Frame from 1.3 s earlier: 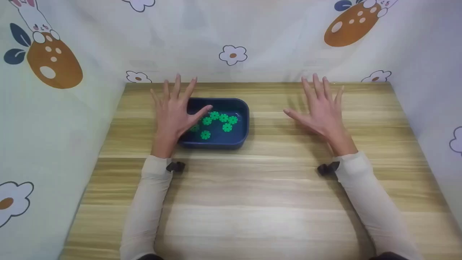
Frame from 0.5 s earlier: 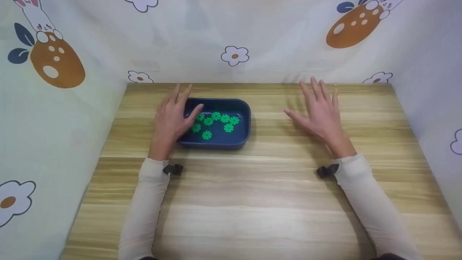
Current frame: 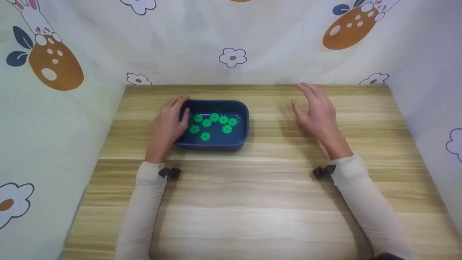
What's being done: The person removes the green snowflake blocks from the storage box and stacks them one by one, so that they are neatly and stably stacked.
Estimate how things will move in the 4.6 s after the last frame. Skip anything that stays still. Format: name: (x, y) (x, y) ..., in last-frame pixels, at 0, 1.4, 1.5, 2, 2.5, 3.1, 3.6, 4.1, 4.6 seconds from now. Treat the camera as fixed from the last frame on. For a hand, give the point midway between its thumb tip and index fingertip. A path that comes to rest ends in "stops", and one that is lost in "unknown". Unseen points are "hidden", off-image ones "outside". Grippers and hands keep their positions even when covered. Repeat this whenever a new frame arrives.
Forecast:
right hand: (291, 95) (228, 120) (226, 122) (221, 124) (223, 128) stops

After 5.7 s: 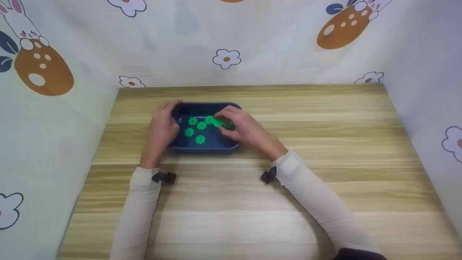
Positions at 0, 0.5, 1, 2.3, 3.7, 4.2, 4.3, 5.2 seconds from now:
green snowflake block: (218, 123) (219, 118) (231, 123) (262, 124) stops
right hand: (214, 125) (216, 121) (230, 126) (259, 128) (259, 129) (240, 121) (235, 121) (223, 123)

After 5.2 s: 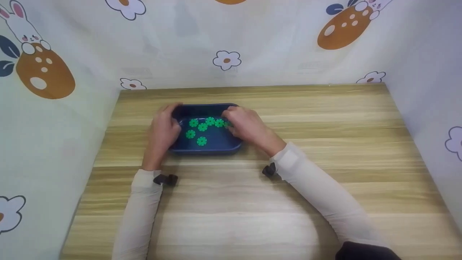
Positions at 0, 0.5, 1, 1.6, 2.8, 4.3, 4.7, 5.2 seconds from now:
green snowflake block: (227, 125) (227, 127) (226, 129) (227, 129) (228, 130) (251, 118) (262, 125) (265, 129)
right hand: (223, 125) (226, 129) (227, 130) (224, 130) (223, 132) (247, 122) (258, 129) (262, 132)

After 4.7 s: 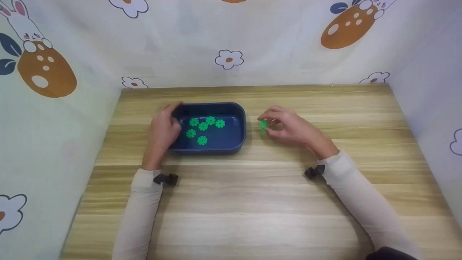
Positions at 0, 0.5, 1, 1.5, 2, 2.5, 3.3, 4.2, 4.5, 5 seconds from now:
right hand: (259, 128) (263, 132) (263, 132) (264, 131) (264, 132) (264, 132) (263, 132) (261, 128) (253, 121) (233, 120)

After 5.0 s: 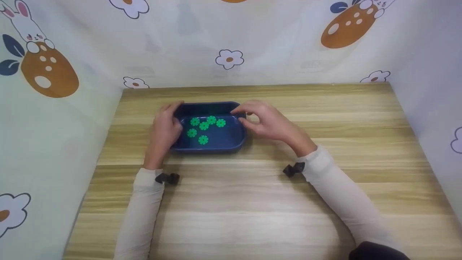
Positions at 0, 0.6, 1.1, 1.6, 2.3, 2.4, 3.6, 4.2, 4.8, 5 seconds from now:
green snowflake block: (203, 140) (203, 140) (203, 140) (203, 140) (203, 142) (203, 142) (210, 129) (211, 117) (234, 113) (242, 113)
right hand: (233, 119) (207, 132) (201, 136) (203, 139) (202, 144) (201, 146) (204, 133) (205, 120) (228, 116) (236, 116)

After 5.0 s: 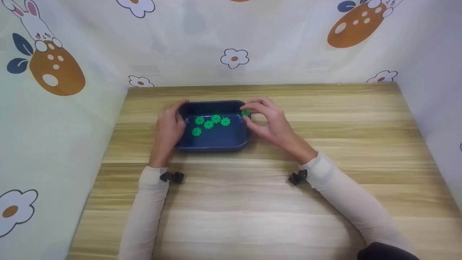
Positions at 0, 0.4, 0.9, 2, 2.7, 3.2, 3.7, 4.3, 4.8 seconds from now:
green snowflake block: (246, 113) (261, 113) (268, 116) (270, 127) stops
right hand: (240, 116) (255, 116) (263, 120) (266, 129) (266, 129) (266, 130) (267, 130) (266, 130) (256, 123)

